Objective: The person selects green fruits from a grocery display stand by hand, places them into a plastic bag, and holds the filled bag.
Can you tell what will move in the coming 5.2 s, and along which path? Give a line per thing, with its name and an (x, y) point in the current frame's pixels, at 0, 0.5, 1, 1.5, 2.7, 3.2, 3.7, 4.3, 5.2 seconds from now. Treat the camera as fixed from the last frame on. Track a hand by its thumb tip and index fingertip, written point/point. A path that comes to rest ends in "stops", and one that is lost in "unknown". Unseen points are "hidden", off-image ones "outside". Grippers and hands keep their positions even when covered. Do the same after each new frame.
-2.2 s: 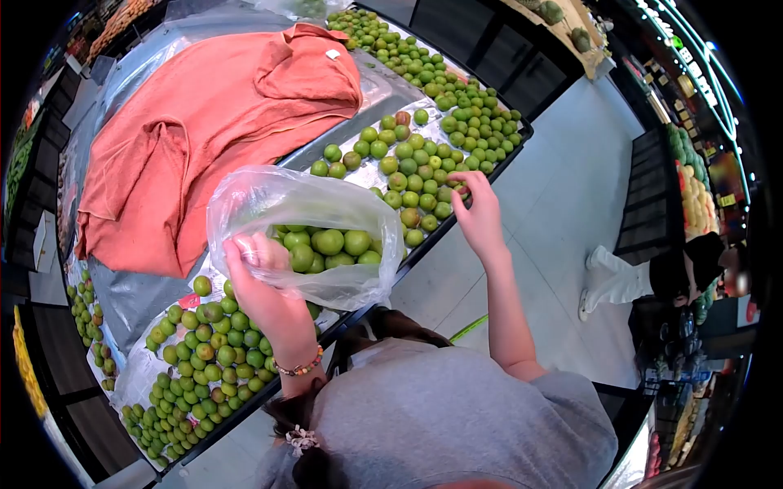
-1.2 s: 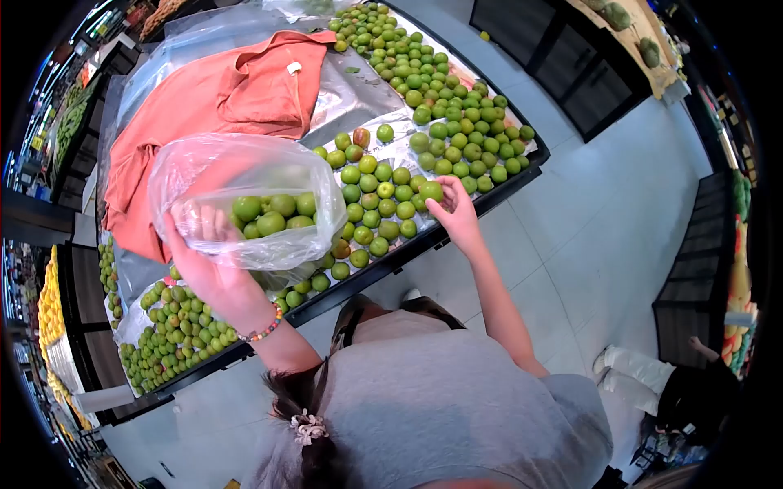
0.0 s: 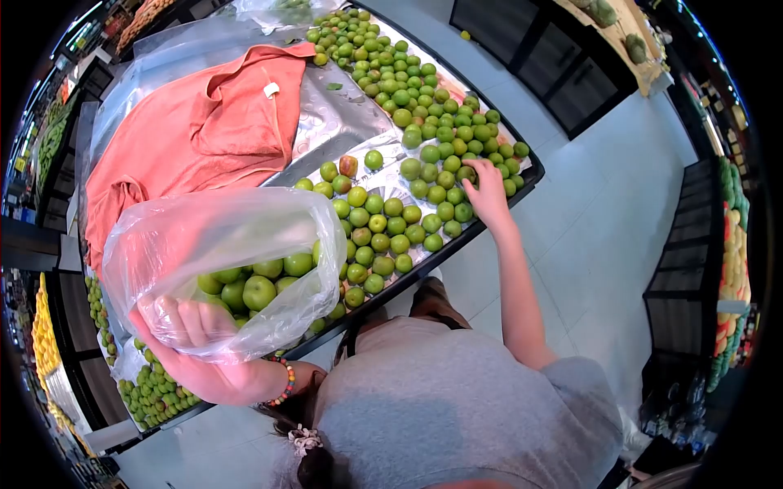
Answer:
clear plastic bag of green fruits: (230, 271) (400, 195) (478, 151) (482, 131) (434, 123) (492, 112) (596, 130) (634, 110) (534, 68)
round green fruit: (467, 176) (478, 142) (490, 100) hidden hidden hidden hidden hidden hidden
round green fruit: hidden (430, 154) (497, 84) (466, 150) hidden hidden hidden hidden hidden
left hand: (134, 316)/(165, 342) (289, 246)/(333, 276) (415, 168)/(454, 191) (419, 132)/(452, 154) (321, 169)/(356, 191) (491, 172)/(499, 200) (598, 148)/(590, 172) (622, 97)/(628, 110) (575, 108)/(577, 112)
right hand: (466, 183)/(467, 163) (441, 165)/(425, 147) (509, 75)/(481, 74) (484, 164)/(454, 135) (475, 37)/(470, 64) (530, 32)/(534, 51) (642, 109)/(632, 89) (657, 105)/(653, 100) (472, 19)/(476, 30)

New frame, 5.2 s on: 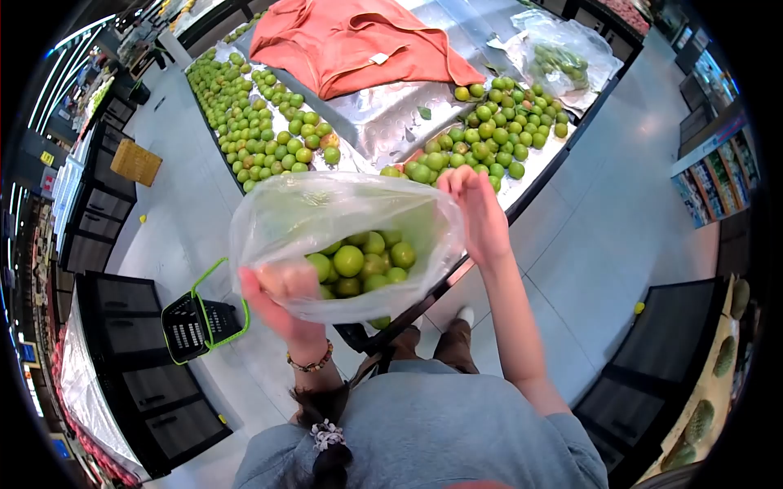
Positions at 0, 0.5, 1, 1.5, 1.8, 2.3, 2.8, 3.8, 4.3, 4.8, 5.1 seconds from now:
clear plastic bag of green fruits: (349, 248) (382, 236) (376, 239) (360, 249) (363, 246) (364, 248) (361, 256) stops
round green fruit: hidden (422, 174) (459, 148) (370, 240) hidden hidden hidden hidden hidden hidden hidden
round green fruit: hidden (484, 193) (484, 193) (484, 193) (484, 193) (484, 203) (485, 208) (521, 212) stops
round green fruit: hidden hidden hidden hidden hidden hidden hidden hidden (426, 193) (435, 187) (448, 174)
left hand: (238, 265)/(272, 300) (276, 276)/(316, 293) (285, 267)/(319, 293) (294, 271)/(322, 299) (288, 274)/(313, 299) (279, 278)/(306, 301) (280, 282)/(309, 309) (271, 286)/(303, 308) (265, 289)/(298, 313) (266, 287)/(298, 310) (265, 286)/(297, 305)
right hand: (474, 172)/(449, 180) (426, 188)/(421, 164) (456, 161)/(457, 130) (385, 244)/(363, 217) (488, 182)/(485, 162) (480, 214)/(490, 189) (481, 214)/(479, 195) (437, 221)/(419, 215) (440, 208)/(423, 199) (441, 197)/(435, 171) (460, 184)/(443, 154)

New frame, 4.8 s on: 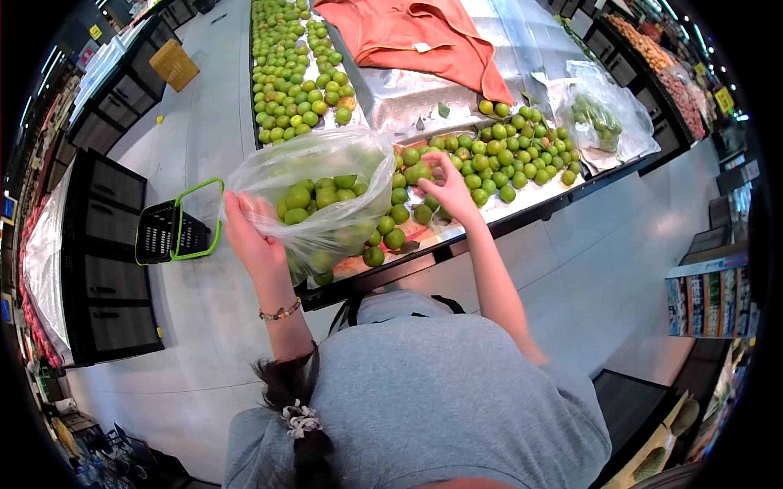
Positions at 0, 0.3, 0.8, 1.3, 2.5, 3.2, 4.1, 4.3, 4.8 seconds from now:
clear plastic bag of green fruits: (318, 199) (316, 200) (306, 204) (307, 201) (293, 213) (274, 215) (288, 231) (461, 233) (618, 239)
round green fruit: (418, 174) (427, 158) (302, 198) hidden hidden hidden hidden hidden hidden
round green fruit: hidden hidden hidden (387, 225) (322, 183) hidden hidden hidden hidden
left hand: (228, 193)/(246, 224) (228, 193)/(248, 220) (221, 198)/(241, 227) (217, 193)/(234, 219) (226, 190)/(250, 210) (301, 201)/(306, 198) (332, 281)/(315, 264) (204, 282)/(232, 215) (567, 175)/(577, 188)
right hand: (420, 184)/(424, 160) (434, 171)/(430, 139) (407, 142)/(401, 131) (390, 235)/(389, 213) (367, 149)/(365, 151) (289, 233)/(272, 179) (312, 191)/(328, 173) (488, 188)/(489, 178) (661, 203)/(643, 205)

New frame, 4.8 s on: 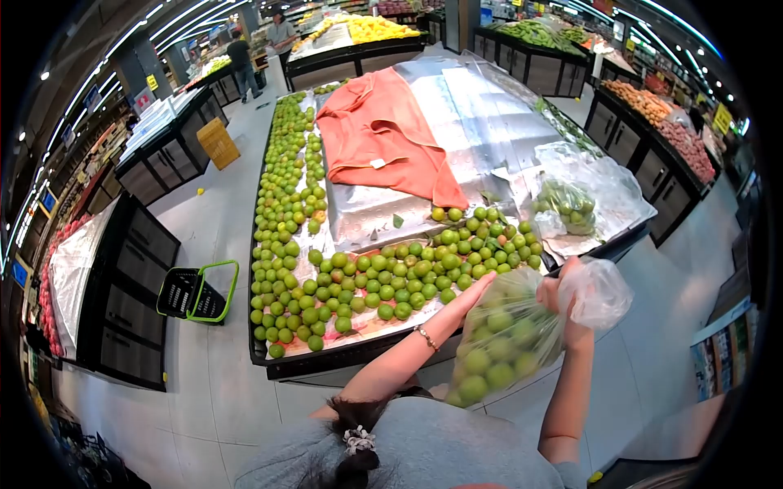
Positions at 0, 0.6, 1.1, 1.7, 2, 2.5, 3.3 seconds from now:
clear plastic bag of green fruits: (514, 333) (613, 207) (671, 264) (664, 238) (656, 203) (638, 185) (594, 186)
left hand: (492, 271)/(509, 283) (540, 204)/(548, 203) (649, 308)/(648, 281) (659, 256)/(646, 234) (645, 215)/(646, 199) (649, 228)/(647, 227) (500, 429)/(500, 429)
right hand: (573, 282)/(556, 289) (650, 182)/(640, 200) (672, 222)/(669, 230) (667, 197)/(665, 201) (672, 177)/(667, 183) (640, 146)/(639, 153) (594, 159)/(595, 168)

